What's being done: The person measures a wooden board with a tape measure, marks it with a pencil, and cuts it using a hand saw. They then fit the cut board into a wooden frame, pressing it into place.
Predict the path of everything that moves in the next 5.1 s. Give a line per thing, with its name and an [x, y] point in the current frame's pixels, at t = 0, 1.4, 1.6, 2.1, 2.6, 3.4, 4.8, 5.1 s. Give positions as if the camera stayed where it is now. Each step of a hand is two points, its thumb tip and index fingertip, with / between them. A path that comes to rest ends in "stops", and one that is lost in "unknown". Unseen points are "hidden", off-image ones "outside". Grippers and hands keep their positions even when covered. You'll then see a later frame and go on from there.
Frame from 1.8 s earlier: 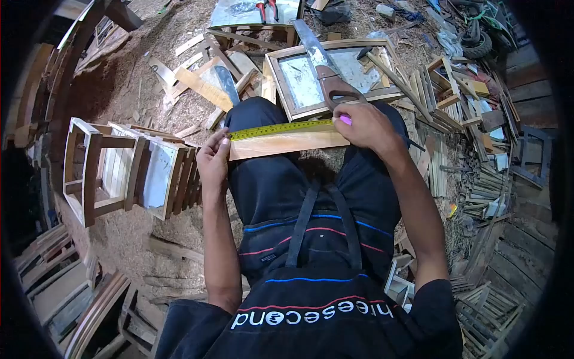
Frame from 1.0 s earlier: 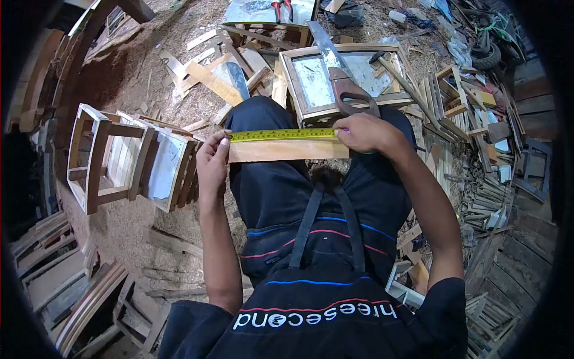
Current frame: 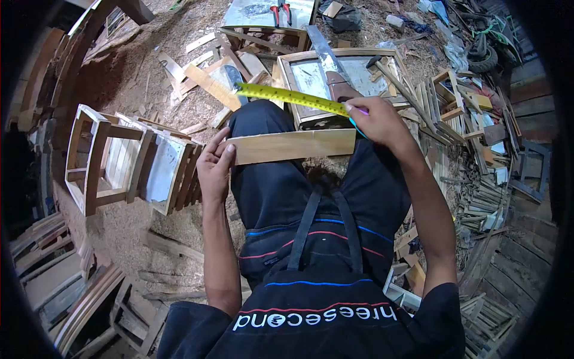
light wooden board: [291, 145] [287, 147] [288, 148] [285, 147] [287, 147] [282, 141] [257, 108] [195, 99]
pink and teal tape measure: [359, 112] [343, 134] [339, 129] [341, 129] [357, 128] [370, 122] [361, 91] [370, 77]
left hand: [233, 145]/[228, 130] [231, 141]/[228, 128] [232, 141]/[229, 128] [228, 138]/[226, 129] [221, 139]/[220, 130] [211, 133]/[210, 123] [180, 91]/[183, 87] [113, 93]/[125, 87]
right hand: [347, 107]/[348, 102] [334, 131]/[334, 129] [331, 127]/[333, 124] [334, 128]/[337, 122] [347, 128]/[352, 121] [359, 124]/[361, 116] [347, 88]/[348, 93] [338, 67]/[345, 81]

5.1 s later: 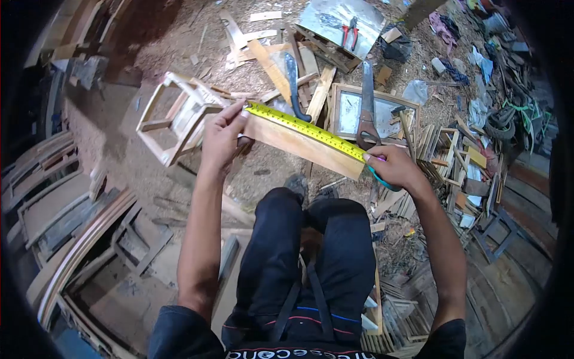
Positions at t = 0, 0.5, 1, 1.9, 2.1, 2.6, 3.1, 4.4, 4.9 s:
light wooden board: [302, 146] [188, 162] [158, 157] [164, 158] [165, 158] [164, 157] [165, 157] [165, 158] [170, 160]
pink and teal tape measure: [377, 164] [294, 181] [220, 197] [225, 196] [228, 195] [224, 204] [228, 204] [221, 194] [230, 199]
left hand: [247, 115]/[246, 103] [145, 147]/[145, 141] [136, 132]/[136, 126] [141, 134]/[141, 128] [141, 132]/[140, 127] [141, 133]/[140, 129] [141, 134]/[140, 127] [140, 131]/[139, 124] [131, 155]/[136, 148]
right hand: [366, 157]/[367, 156] [264, 165]/[273, 164] [199, 176]/[199, 180] [206, 173]/[205, 177] [208, 173]/[208, 176] [207, 181]/[205, 183] [216, 180]/[212, 180] [205, 167]/[202, 173] [207, 174]/[204, 183]

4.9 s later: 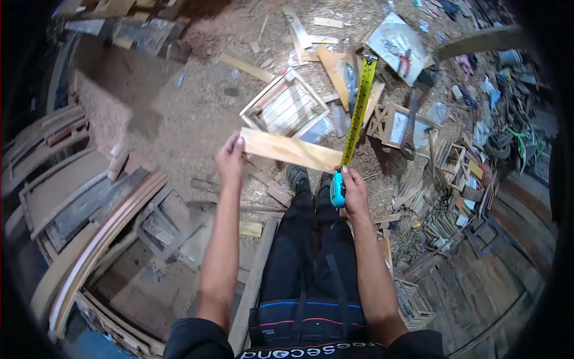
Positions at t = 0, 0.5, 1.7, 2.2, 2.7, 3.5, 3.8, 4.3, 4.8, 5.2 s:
light wooden board: [290, 150] [378, 163] [399, 128] [401, 118] [401, 113] [403, 106] stops
pink and teal tape measure: [338, 188] [397, 198] [419, 144] [417, 131] [422, 139] stops
left hand: [241, 139]/[241, 132] [344, 152]/[338, 137] [394, 135]/[400, 117] [397, 124]/[400, 111] [400, 118]/[402, 105] [403, 112]/[403, 99] stops
right hand: [343, 168]/[336, 174] [416, 179]/[407, 180] [430, 136]/[428, 137] [418, 132]/[423, 131] [402, 144]/[411, 143] [417, 147]/[423, 143] [418, 145]/[424, 142] [411, 145]/[416, 139] stops

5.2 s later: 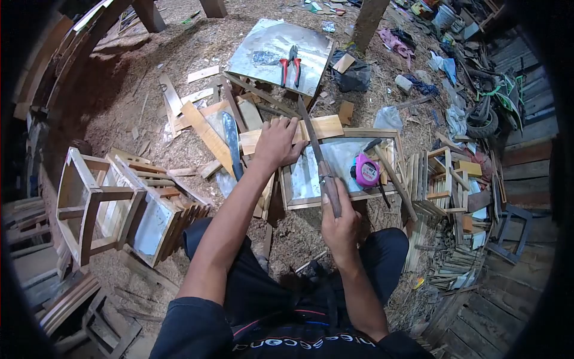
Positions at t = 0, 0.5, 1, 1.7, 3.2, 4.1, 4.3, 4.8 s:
hand saw with wooden handle: [318, 154] [320, 157] [316, 139] [317, 132] [322, 140] [324, 152] [322, 155] [326, 155]
left hand: [304, 142]/[294, 118] [303, 142]/[294, 118] [304, 143]/[297, 118] [307, 142]/[300, 118] [294, 113]/[289, 128] stops
right hand: [328, 198]/[340, 177] [332, 201]/[342, 180] [326, 175]/[332, 156] [324, 167]/[333, 149] [331, 167]/[329, 167] [339, 187]/[334, 206] [335, 201]/[330, 219] [345, 192]/[343, 214]

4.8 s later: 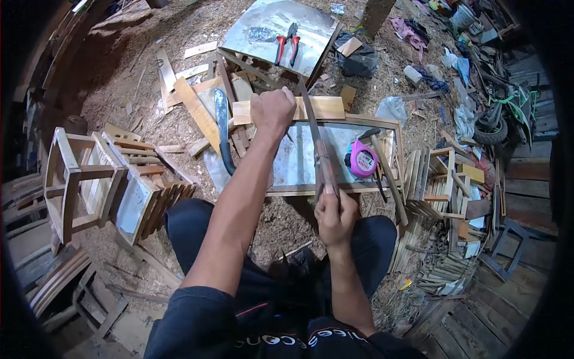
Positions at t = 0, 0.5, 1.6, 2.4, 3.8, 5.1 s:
hand saw with wooden handle: [317, 141] [308, 112] [307, 102] [314, 123] [310, 115] [318, 133]
right hand: [328, 186]/[324, 209] [318, 138]/[312, 163] [318, 132]/[314, 156] [327, 160]/[321, 184] [321, 146]/[314, 167] [335, 172]/[323, 195]

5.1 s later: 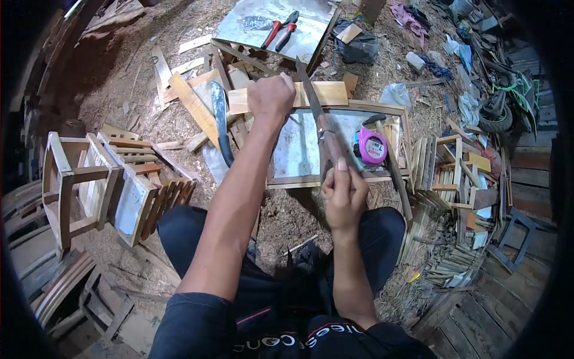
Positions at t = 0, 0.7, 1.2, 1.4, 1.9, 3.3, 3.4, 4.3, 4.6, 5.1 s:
light wooden board: [299, 94] [272, 122] [282, 101] [291, 99] [288, 99] [289, 97] [290, 98] [287, 100] stops
hand saw with wooden handle: [320, 118] [343, 142] [296, 138] [302, 133] [296, 112] [301, 134] [301, 133] [298, 140] [299, 142] [298, 150]
left hand: [286, 75]/[278, 91] [259, 101]/[249, 106] [269, 76]/[263, 78] [278, 78]/[274, 93] [277, 77]/[271, 95] [275, 86]/[272, 92] [274, 86]/[272, 92] [289, 115]/[280, 81] [284, 118]/[286, 90] [283, 118]/[287, 92]
right hand: [340, 160]/[327, 186] [336, 221]/[322, 236] [304, 186]/[296, 207] [310, 181]/[302, 201] [307, 149]/[298, 174] [313, 180]/[307, 204] [311, 180]/[305, 204] [310, 188]/[297, 206] [310, 188]/[300, 209] [303, 198]/[298, 213]

